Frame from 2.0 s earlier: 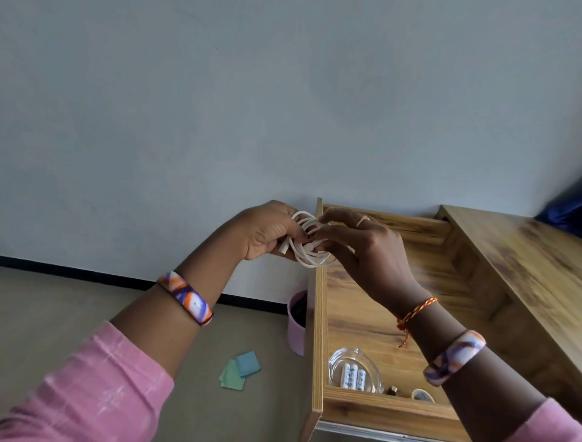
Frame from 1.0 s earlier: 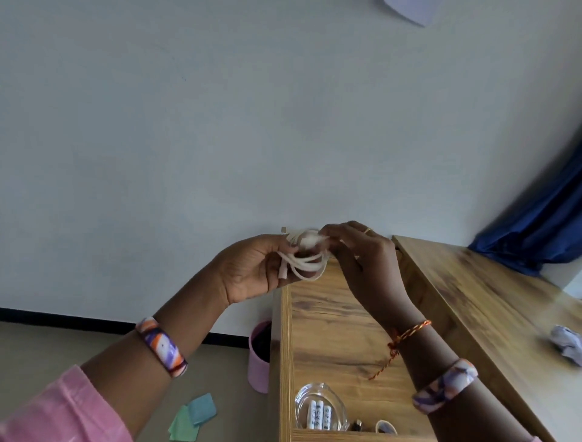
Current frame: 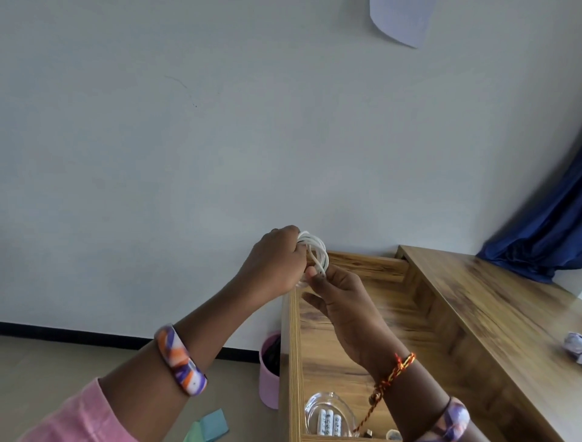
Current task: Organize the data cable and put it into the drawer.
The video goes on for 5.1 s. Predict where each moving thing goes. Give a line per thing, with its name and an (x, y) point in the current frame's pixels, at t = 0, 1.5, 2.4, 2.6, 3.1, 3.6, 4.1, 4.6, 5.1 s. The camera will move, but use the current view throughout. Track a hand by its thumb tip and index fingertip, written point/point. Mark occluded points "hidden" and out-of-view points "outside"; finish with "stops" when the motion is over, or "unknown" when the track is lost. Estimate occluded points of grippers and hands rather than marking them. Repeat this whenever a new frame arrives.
white data cable: (313, 252) (487, 284) (573, 328) outside (554, 335) (538, 309) (513, 298) (485, 301) (445, 312)
left hand: (300, 233)/(299, 244) (507, 295)/(510, 306) (555, 317)/(546, 313) outside outside/(532, 343) (548, 293)/(514, 301) (493, 287)/(508, 304) (487, 289)/(459, 310) (441, 307)/(437, 296)
right hand: (305, 267)/(291, 272) (493, 273)/(473, 263) outside outside (581, 332)/(559, 317) (541, 312)/(510, 304) (555, 307)/(521, 271) (502, 278)/(492, 273) (475, 298)/(460, 301)

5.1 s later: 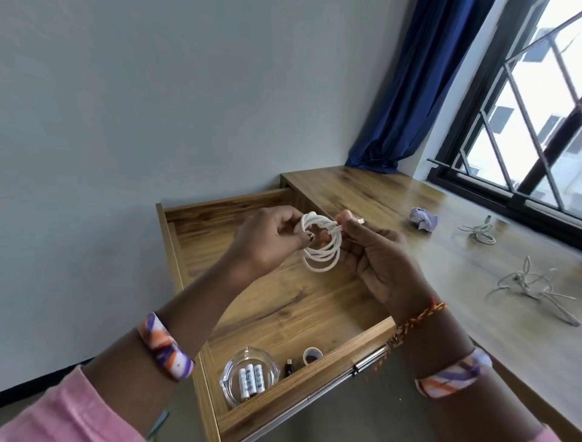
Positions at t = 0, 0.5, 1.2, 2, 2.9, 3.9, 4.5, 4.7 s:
white data cable: (321, 241) (350, 297) (382, 308) hidden hidden hidden hidden hidden
white data cable: (528, 284) (528, 284) (528, 284) (552, 273) outside outside outside outside
left hand: (317, 236)/(312, 225) (346, 290)/(346, 290) (374, 319)/(374, 316) (523, 280)/(508, 264) (568, 186)/(530, 207) (536, 137)/(531, 139) outside outside
right hand: (344, 217)/(332, 225) (394, 315)/(395, 307) (471, 314)/(471, 319) (540, 288)/(537, 277) outside outside outside outside

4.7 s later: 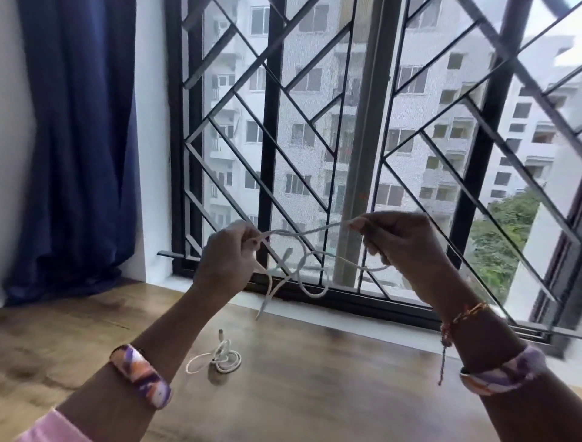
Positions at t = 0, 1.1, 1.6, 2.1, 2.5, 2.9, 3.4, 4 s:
white data cable: (298, 260) (258, 243) (303, 299) (318, 290) (298, 289) (315, 280) (297, 307) (257, 288)
left hand: (252, 236)/(259, 232) (187, 200)/(181, 213) (290, 232)/(269, 246) (292, 274)/(301, 252) (269, 242)/(284, 243) (285, 272)/(294, 261) (249, 251)/(254, 254) (203, 191)/(203, 219)
right hand: (352, 222)/(349, 225) (380, 267)/(381, 268) (281, 264)/(276, 251) (324, 243)/(320, 246) (303, 254)/(297, 242) (332, 242)/(325, 245) (307, 260)/(290, 259) (280, 245)/(273, 226)

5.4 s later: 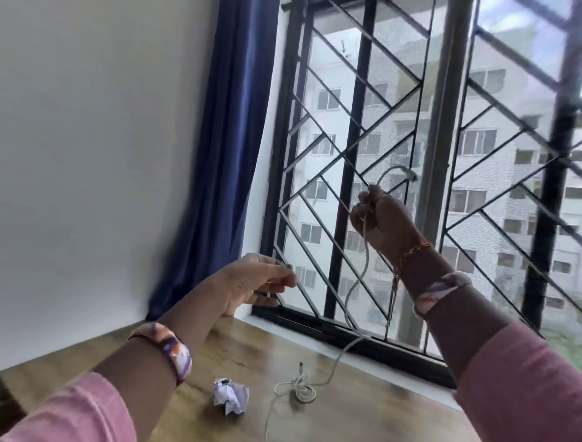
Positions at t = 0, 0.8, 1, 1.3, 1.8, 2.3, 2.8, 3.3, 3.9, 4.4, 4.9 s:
white data cable: (362, 273) (374, 235) (359, 224) (349, 222) (383, 225) (342, 218) (353, 238) (338, 228) (340, 240) (306, 219) (339, 257)
left hand: (296, 269)/(297, 280) (372, 197)/(362, 232) (375, 187)/(376, 201) (299, 164)/(305, 157) (365, 212)/(340, 224) (314, 181)/(325, 177) (330, 237)/(321, 255) (293, 179)/(306, 183) (305, 236)/(291, 255) (282, 185)/(291, 188) (329, 258)/(320, 285)
right hand: (367, 185)/(368, 190) (368, 212)/(360, 211) (374, 203)/(369, 197) (363, 239)/(366, 248) (393, 225)/(385, 231) (351, 237)/(356, 253) (377, 235)/(374, 243) (353, 251)/(362, 270) (383, 231)/(384, 245) (349, 256)/(355, 271) (367, 243)/(366, 249)

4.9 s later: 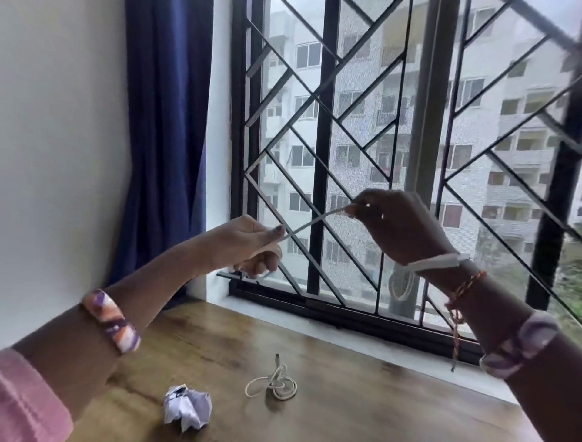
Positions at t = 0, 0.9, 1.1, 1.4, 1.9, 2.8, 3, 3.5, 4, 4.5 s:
white data cable: (305, 226) (313, 259) (319, 291) (317, 231) (339, 266) (283, 256) (238, 290) (14, 320) outside (85, 322)
left hand: (290, 229)/(278, 268) (296, 244)/(282, 261) (336, 258)/(325, 305) (299, 188)/(323, 198) (347, 206)/(354, 285) (284, 189)/(288, 262) (269, 252)/(248, 293) (31, 310)/(24, 318) outside (35, 313)/(67, 277)
right hand: (344, 203)/(344, 211) (339, 246)/(345, 243) (356, 258)/(373, 263) (331, 267)/(350, 278) (342, 231)/(338, 227) (265, 272)/(261, 212) (227, 300)/(222, 268) (49, 303)/(16, 292) outside (67, 301)/(46, 276)

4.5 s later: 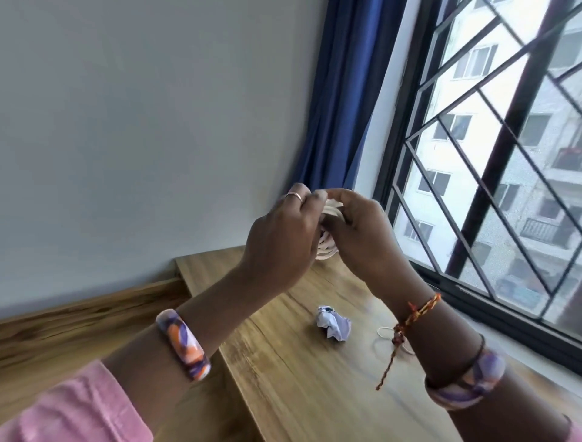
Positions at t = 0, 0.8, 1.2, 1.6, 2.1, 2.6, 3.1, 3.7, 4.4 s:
white data cable: (328, 230) (483, 291) (564, 279) outside (547, 218) (455, 220) (398, 244) (373, 249) (386, 266)
left hand: (315, 215)/(318, 199) (497, 263)/(465, 284) outside outside outside/(516, 227) (443, 205)/(455, 193) (395, 224)/(404, 195) (382, 226)/(364, 233) (393, 247)/(391, 259)
right hand: (320, 214)/(310, 195) (488, 277)/(480, 280) (578, 256)/(565, 231) outside outside/(575, 179) (487, 157)/(476, 190) (392, 197)/(367, 221) (376, 236)/(364, 246) (390, 249)/(378, 255)

